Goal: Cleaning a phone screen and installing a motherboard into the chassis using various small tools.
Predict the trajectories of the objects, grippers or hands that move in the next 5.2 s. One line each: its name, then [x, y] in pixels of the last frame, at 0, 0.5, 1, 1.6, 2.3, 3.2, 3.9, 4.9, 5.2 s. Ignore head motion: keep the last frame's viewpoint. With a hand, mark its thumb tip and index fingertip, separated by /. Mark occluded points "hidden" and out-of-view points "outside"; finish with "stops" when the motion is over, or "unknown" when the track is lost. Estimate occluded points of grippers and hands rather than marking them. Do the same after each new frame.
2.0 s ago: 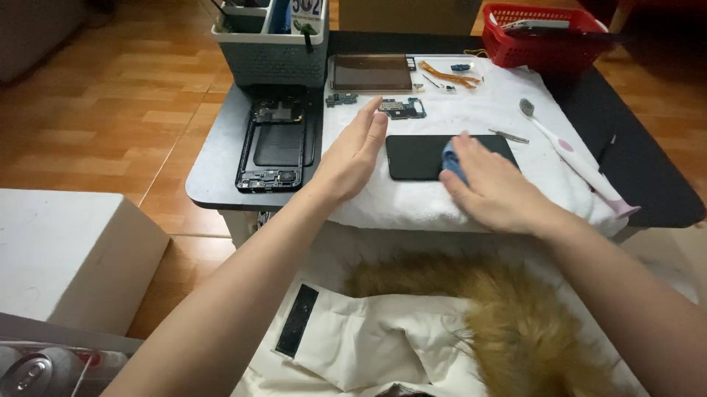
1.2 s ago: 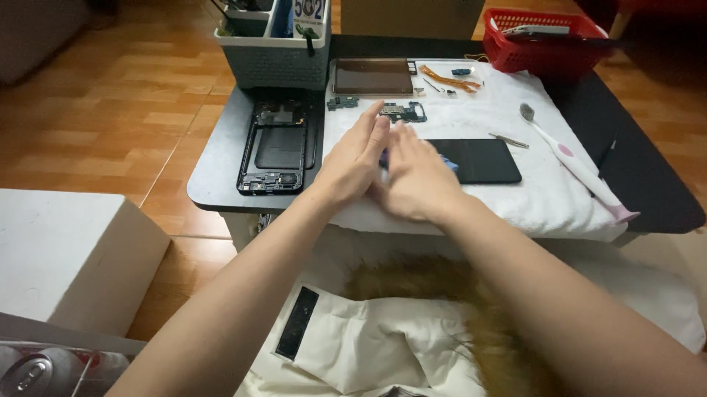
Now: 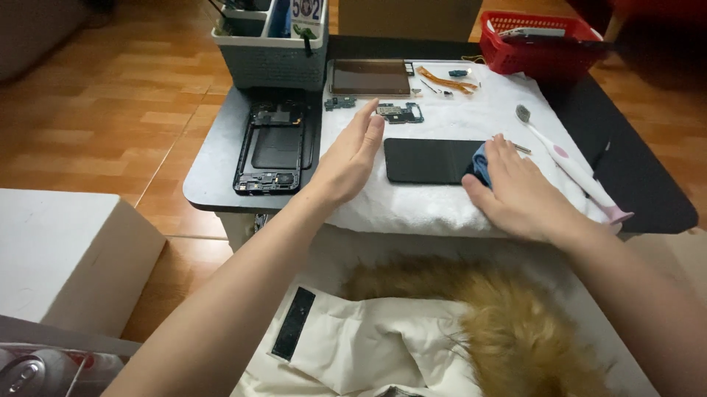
blue cleaning cloth: [482, 164] [442, 154] [443, 146] [427, 152] [402, 157] [409, 161] [472, 153] [411, 196] [588, 111]
right hand: [461, 174]/[488, 145] [414, 163]/[442, 134] [423, 149]/[449, 122] [409, 161]/[428, 129] [382, 169]/[402, 135] [396, 168]/[407, 141] [451, 155]/[479, 133] [428, 208]/[393, 179] [612, 107]/[597, 91]

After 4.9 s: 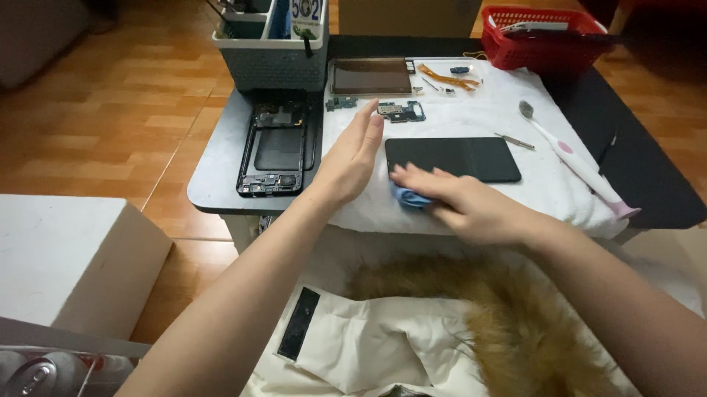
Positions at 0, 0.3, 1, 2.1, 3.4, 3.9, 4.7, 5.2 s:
blue cleaning cloth: [411, 195] [588, 107] hidden [587, 106] stops
black phone screen assembly: [453, 160] [453, 160] [453, 160] [446, 139] [439, 133] [438, 146] [435, 158] [436, 159]
left hand: [379, 113]/[377, 98] [384, 121]/[381, 106] [415, 189]/[390, 108] [392, 111]/[373, 84] [372, 144]/[360, 102] [343, 130]/[345, 109] [418, 162]/[375, 114] [431, 183]/[389, 113]
right hand: [428, 207]/[393, 179] [614, 102]/[599, 85] [515, 107]/[515, 103] [503, 104]/[507, 128] [510, 128]/[511, 128] [508, 158]/[508, 150] [493, 142]/[485, 133] [450, 140]/[441, 134]

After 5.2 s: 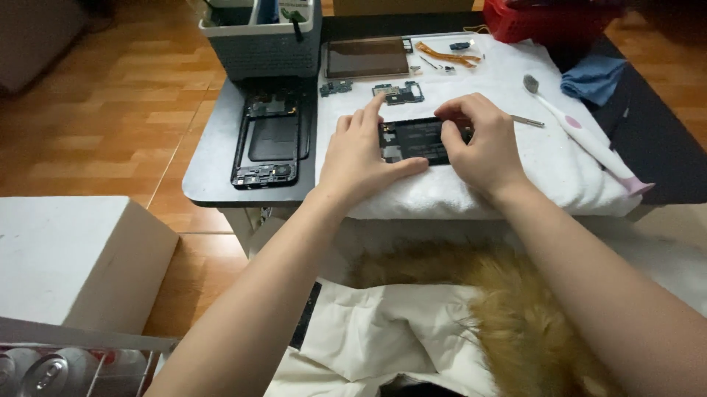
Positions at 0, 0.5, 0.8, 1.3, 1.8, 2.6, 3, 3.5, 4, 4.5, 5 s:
phone motherboard: [399, 94] [399, 94] [399, 94] [405, 96] [402, 91] [338, 81] [339, 102] [341, 104] stops
white and pink toothbrush: [582, 133] [582, 133] [582, 133] [582, 133] [582, 133] [566, 114] [500, 27] [352, 85] [332, 80] [324, 82] [327, 100]
left hand: [427, 167]/[381, 95] [393, 108]/[382, 84] [392, 112]/[377, 80] [393, 117]/[382, 73] [391, 103]/[386, 84] [335, 74]/[332, 74] [330, 80]/[352, 80] [322, 77]/[348, 72] [329, 78]/[350, 72] [315, 77]/[358, 68] [307, 85]/[356, 69]
right hand: [447, 120]/[437, 114] [473, 119]/[459, 113] [476, 114]/[467, 109] [479, 117]/[464, 115] [478, 117]/[464, 111] [546, 118]/[560, 129] [488, 29]/[492, 29] [362, 88]/[353, 73] [356, 90]/[338, 67] [350, 90]/[325, 79] [359, 118]/[329, 91]

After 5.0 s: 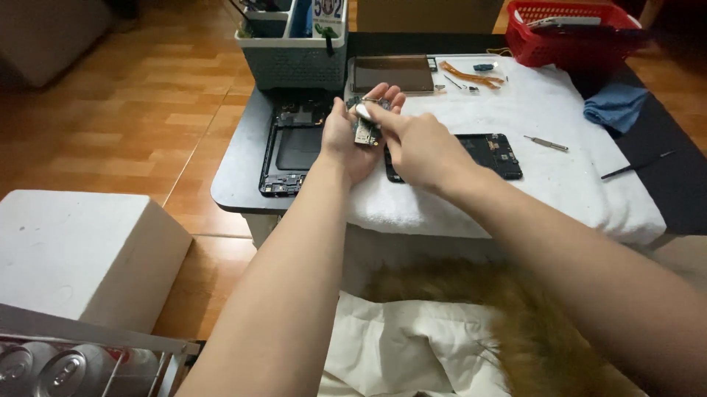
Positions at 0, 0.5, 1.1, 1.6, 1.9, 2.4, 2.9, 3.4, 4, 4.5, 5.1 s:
phone motherboard: [368, 124] [374, 124] [367, 126] [367, 127] [367, 126] [361, 130] [366, 127] [370, 124] [356, 118] [355, 133] [362, 131]
white and pink toothbrush: [376, 119] [397, 109] [384, 120] [371, 136] [377, 133] [377, 147] [360, 142] [373, 110] [407, 143] [347, 123] [352, 131]
left hand: [336, 98]/[385, 85] [350, 95]/[388, 92] [344, 99]/[376, 92] [323, 99]/[367, 99] [318, 97]/[366, 99] [317, 100]/[361, 105] [321, 97]/[375, 98] [311, 89]/[380, 93] [328, 82]/[375, 84] [327, 98]/[383, 83] [319, 110]/[375, 86]
right hand: [390, 134]/[361, 107] [411, 121]/[388, 99] [398, 132]/[373, 115] [385, 157]/[354, 128] [391, 153]/[361, 127] [407, 144]/[385, 124] [373, 157]/[345, 130] [348, 133]/[373, 89] [378, 118]/[369, 115] [357, 132]/[338, 105] [365, 140]/[347, 123]

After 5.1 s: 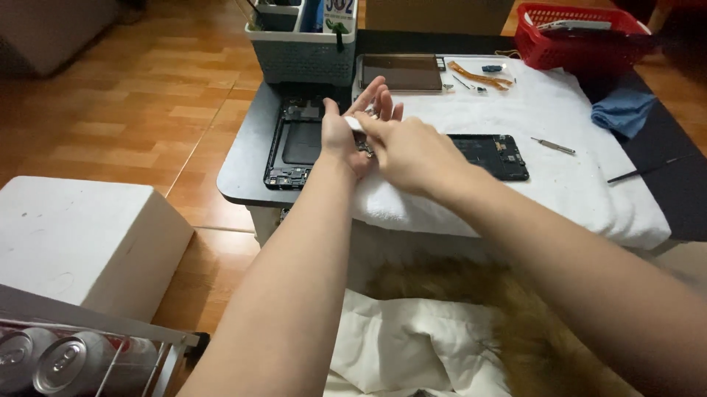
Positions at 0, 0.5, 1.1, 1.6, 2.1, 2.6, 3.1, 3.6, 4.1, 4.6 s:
phone motherboard: [367, 130] [369, 133] [365, 134] [363, 133] [359, 131] [361, 132] [359, 131] [357, 131] [351, 122] [352, 135]
white and pink toothbrush: [360, 128] [381, 115] [377, 122] [377, 130] [382, 132] [387, 120] [381, 118] [368, 134] [349, 139] [353, 126]
left hand: [324, 107]/[381, 85] [327, 98]/[385, 83] [311, 103]/[376, 86] [308, 105]/[371, 89] [305, 102]/[357, 82] [300, 104]/[353, 86] [302, 105]/[347, 87] [301, 105]/[347, 99] [296, 112]/[352, 94] [305, 106]/[359, 87]
right hand: [371, 138]/[353, 121] [391, 124]/[376, 97] [387, 136]/[370, 98] [391, 144]/[370, 116] [392, 152]/[369, 123] [398, 138]/[377, 115] [404, 145]/[382, 117] [381, 145]/[355, 130] [362, 151]/[339, 127] [364, 139]/[346, 110]

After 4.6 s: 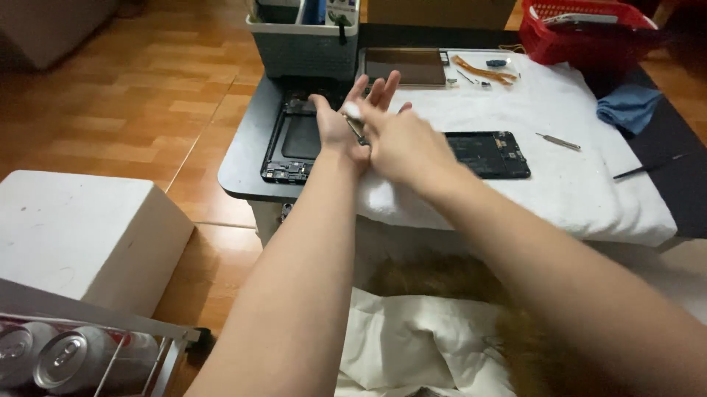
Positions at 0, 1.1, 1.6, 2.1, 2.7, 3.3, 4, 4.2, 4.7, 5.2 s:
black phone screen assembly: [465, 154] [465, 154] [465, 154] [461, 149] [459, 125] [476, 128] stops
phone motherboard: [356, 127] [373, 125] [367, 124] [377, 125] [375, 122] [381, 122] [389, 128] [397, 128] [428, 115] [423, 113]
white and pink toothbrush: [358, 115] hidden [623, 160] stops
left hand: [308, 96]/[363, 77] [377, 99]/[383, 81] [340, 76]/[375, 76] [375, 125]/[379, 79] [372, 95]/[373, 80] [373, 83]/[406, 82] [390, 83]/[402, 75] [408, 79]/[426, 84] [419, 107]/[412, 84] [412, 100]/[401, 82]
right hand: [368, 130]/[350, 100] [538, 126]/[548, 99] [383, 194]/[404, 120] [424, 169]/[467, 112] [426, 142]/[435, 97] [382, 167]/[393, 98] [385, 162]/[400, 128] [396, 145]/[411, 137] [440, 122]/[437, 127] [439, 122]/[441, 125]

